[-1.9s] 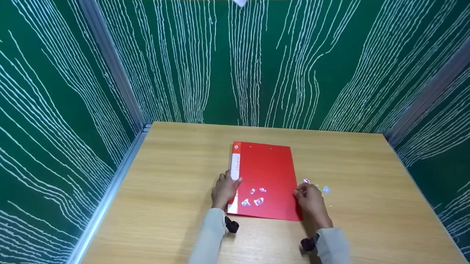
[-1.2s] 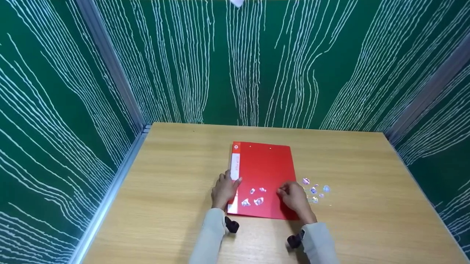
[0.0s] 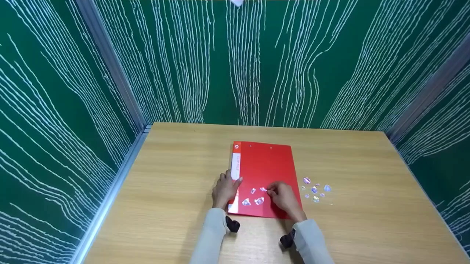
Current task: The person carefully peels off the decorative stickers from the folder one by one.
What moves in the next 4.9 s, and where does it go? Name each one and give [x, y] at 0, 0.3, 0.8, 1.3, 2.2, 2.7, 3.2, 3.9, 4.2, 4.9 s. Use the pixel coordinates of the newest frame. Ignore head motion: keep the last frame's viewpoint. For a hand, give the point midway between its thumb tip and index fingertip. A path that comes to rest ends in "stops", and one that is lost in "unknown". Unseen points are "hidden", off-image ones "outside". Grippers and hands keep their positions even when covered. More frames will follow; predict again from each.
small pale pink sticker: [263, 189] [263, 189] [262, 189] [263, 190] [264, 190] [271, 188] [277, 191] hidden hidden [318, 198]
right hand: [277, 190] [276, 189] [276, 190] [277, 192] [278, 192] [284, 191] [291, 190] [308, 191] [314, 193] [330, 196]

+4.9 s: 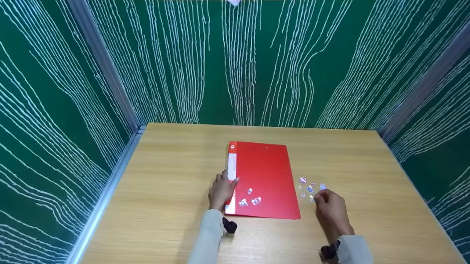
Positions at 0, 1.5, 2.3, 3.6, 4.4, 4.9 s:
right hand: [326, 195] [330, 198] [332, 198] [320, 193] [292, 190] [284, 191]

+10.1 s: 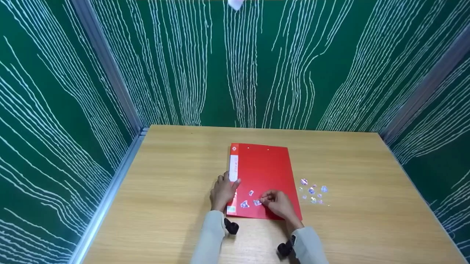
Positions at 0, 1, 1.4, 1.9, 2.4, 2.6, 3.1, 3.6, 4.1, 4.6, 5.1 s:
large pink and purple sticker: [258, 202] [270, 198] [281, 195] [297, 194] [314, 192] [319, 194] [326, 198] [330, 201] stops
right hand: [271, 198] [283, 194] [294, 192] [309, 191] [326, 189] [332, 191] [339, 195] [343, 198] stops

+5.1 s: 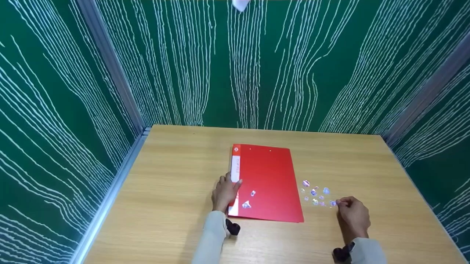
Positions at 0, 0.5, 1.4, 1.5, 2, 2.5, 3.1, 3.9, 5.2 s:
right hand: [349, 201] [350, 202] [351, 201] [351, 200] [349, 201] [338, 195] [322, 191] [300, 188] [271, 189]

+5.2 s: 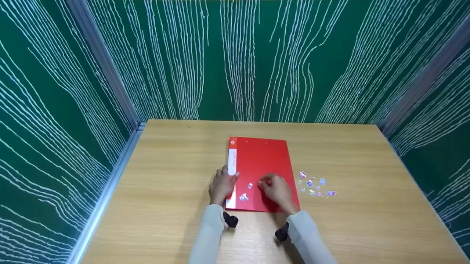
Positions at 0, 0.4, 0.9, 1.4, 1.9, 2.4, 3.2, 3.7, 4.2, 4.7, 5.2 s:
small white and purple sticker: [250, 186] [250, 186] [250, 186] [249, 186] [249, 186] [250, 186] [254, 185] [255, 185] [262, 184] [271, 183] [280, 182]
right hand: [269, 181] [264, 182] [261, 183] [261, 183] [260, 184] [260, 184] [263, 182] [265, 181] [272, 179] [281, 179] [290, 179]

